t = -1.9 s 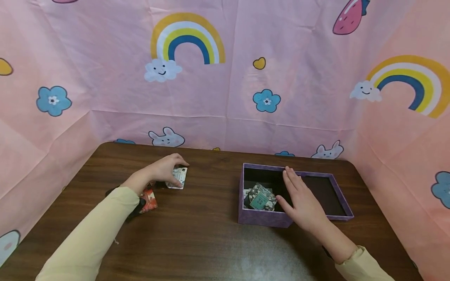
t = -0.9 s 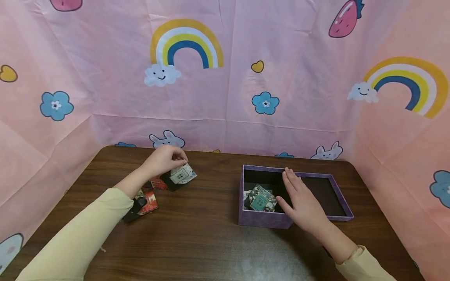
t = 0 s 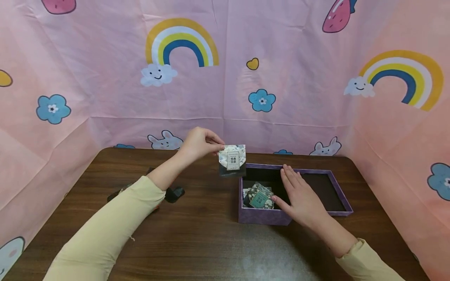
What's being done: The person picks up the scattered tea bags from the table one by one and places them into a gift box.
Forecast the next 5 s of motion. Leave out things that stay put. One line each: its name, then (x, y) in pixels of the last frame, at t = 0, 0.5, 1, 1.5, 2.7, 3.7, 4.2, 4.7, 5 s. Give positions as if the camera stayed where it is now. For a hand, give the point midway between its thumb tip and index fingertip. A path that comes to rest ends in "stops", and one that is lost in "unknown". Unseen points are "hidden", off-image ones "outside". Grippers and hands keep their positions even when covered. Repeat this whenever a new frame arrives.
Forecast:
white floral tea bag: (232, 160) (258, 176) (262, 189) (259, 195) stops
left hand: (217, 147) (244, 161) (252, 175) (250, 179) (193, 162) (165, 170) (162, 175) stops

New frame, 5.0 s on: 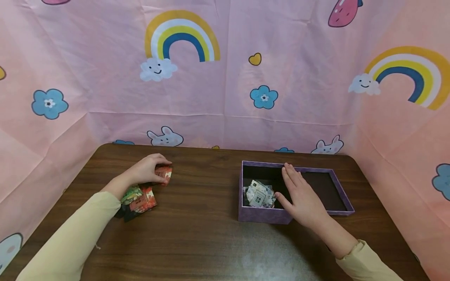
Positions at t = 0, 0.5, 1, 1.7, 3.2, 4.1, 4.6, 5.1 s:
red and black tea bag: (161, 174) (161, 172) (160, 165) (182, 165) (261, 174) (261, 189) (261, 193) (261, 196)
left hand: (164, 172) (163, 168) (160, 156) (175, 151) (249, 159) (251, 173) (251, 178) (244, 171)

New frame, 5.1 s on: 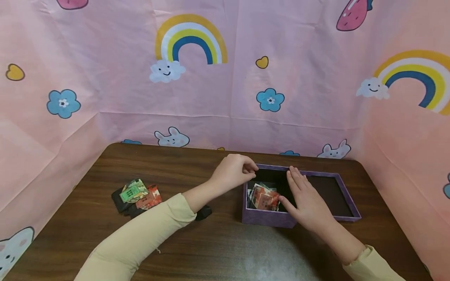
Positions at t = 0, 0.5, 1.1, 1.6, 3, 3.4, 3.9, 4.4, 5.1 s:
green and black tea bag: (130, 194) (130, 194) (130, 194) (130, 194) (131, 191) (129, 192) (126, 188) (144, 180) (195, 161)
left hand: (249, 173) (200, 161) (148, 160) (131, 169) (135, 186) (133, 181) (125, 171) (137, 162) (183, 145)

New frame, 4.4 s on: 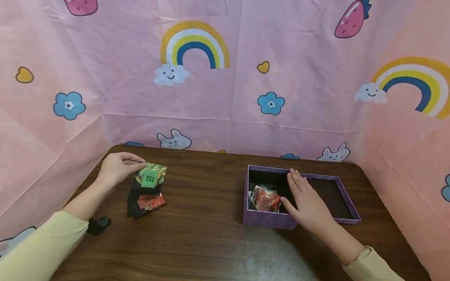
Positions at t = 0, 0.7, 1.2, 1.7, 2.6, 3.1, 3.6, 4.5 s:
green and black tea bag: (149, 180) (198, 162) (232, 157) (262, 169) (267, 193) (266, 200) stops
left hand: (140, 164) (186, 147) (219, 142) (250, 154) (256, 179) (255, 178) (234, 170) (163, 170)

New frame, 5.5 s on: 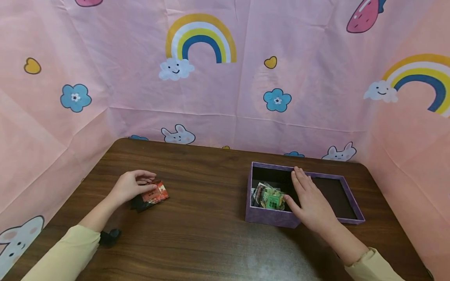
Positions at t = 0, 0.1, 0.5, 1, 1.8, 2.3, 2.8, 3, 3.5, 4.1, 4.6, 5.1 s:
orange and black tea bag: (153, 194) (153, 194) (153, 192) (154, 190) (144, 185) (150, 179) (173, 172) (185, 170) (224, 161) (266, 169) (270, 187) (269, 191)
left hand: (150, 182) (150, 183) (154, 188) (154, 188) (137, 168) (141, 161) (164, 154) (176, 152) (209, 146) (251, 155) (258, 173) (259, 177)

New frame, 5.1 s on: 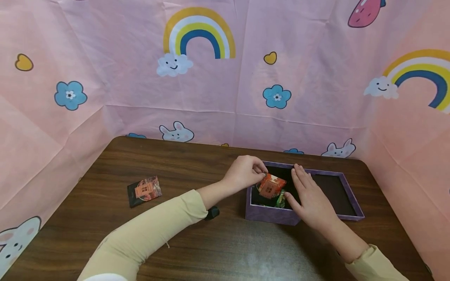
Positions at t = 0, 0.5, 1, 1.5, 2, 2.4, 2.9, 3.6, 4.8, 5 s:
orange and black tea bag: (144, 191) (144, 191) (144, 191) (144, 191) (144, 191) (144, 191) (147, 192) (148, 188) (153, 187) (156, 186)
left hand: (258, 175) (259, 177) (231, 168) (188, 162) (160, 168) (151, 174) (148, 179) (150, 186) (154, 169) (155, 168)

